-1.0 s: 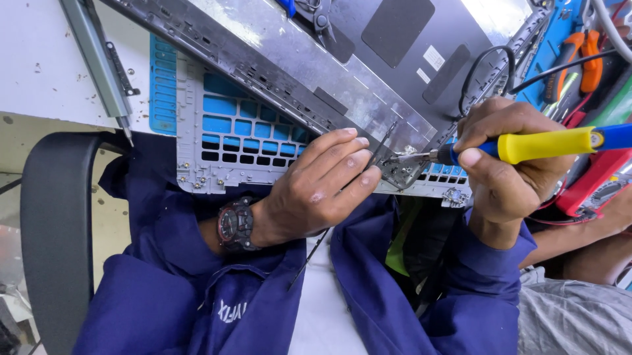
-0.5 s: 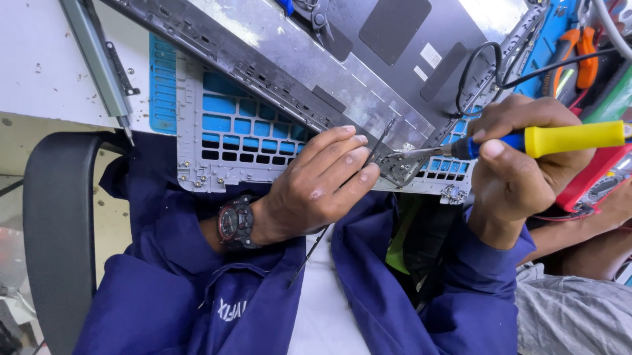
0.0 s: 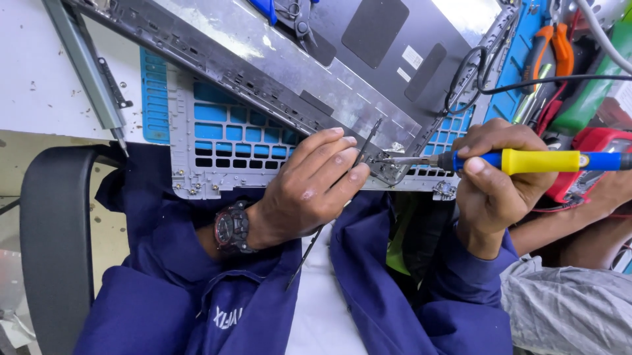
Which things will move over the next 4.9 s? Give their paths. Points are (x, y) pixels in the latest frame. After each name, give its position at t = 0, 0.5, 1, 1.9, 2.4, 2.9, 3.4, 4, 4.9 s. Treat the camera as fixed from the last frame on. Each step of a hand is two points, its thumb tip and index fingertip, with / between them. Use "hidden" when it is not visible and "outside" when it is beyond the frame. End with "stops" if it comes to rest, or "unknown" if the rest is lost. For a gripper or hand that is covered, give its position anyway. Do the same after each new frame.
yellow and blue soldering iron: (506, 162) (503, 163) (514, 170) (598, 174) (573, 194) hidden hidden outside hidden
thin black pry stick: (337, 200) (337, 199) (338, 198) (339, 207) (341, 216) (335, 209) (332, 208) (320, 222) (320, 234)
left hand: (363, 160)/(363, 170) (361, 158)/(363, 169) (363, 157)/(363, 169) (374, 169)/(371, 171) (377, 182)/(379, 186) (373, 178)/(373, 173) (352, 172)/(366, 172) (355, 168)/(356, 174) (363, 181)/(370, 169)
right hand: (473, 166)/(476, 152) (469, 164)/(474, 153) (479, 166)/(489, 160) (572, 153)/(590, 146) (523, 193)/(517, 170) unknown

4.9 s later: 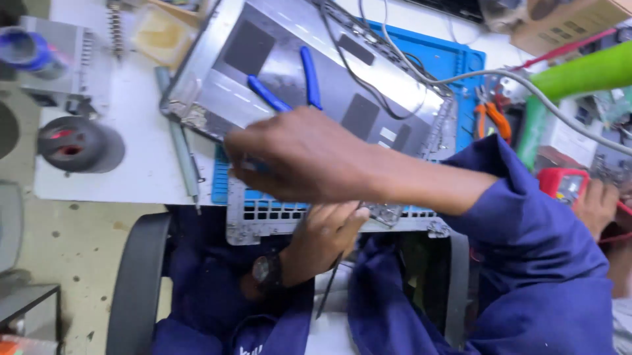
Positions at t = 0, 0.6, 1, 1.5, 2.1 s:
thin black pry stick: (335, 264) (346, 240) (346, 239) (348, 238) (349, 234)
left hand: (361, 220)/(365, 211) (370, 209)/(369, 211) (366, 210)/(369, 209) (369, 208)/(370, 208) (364, 202)/(368, 207)
right hand: (236, 166)/(247, 168) (417, 204)/(419, 201) (423, 191)/(421, 190) (500, 166)/(498, 162) (486, 161)/(491, 141)

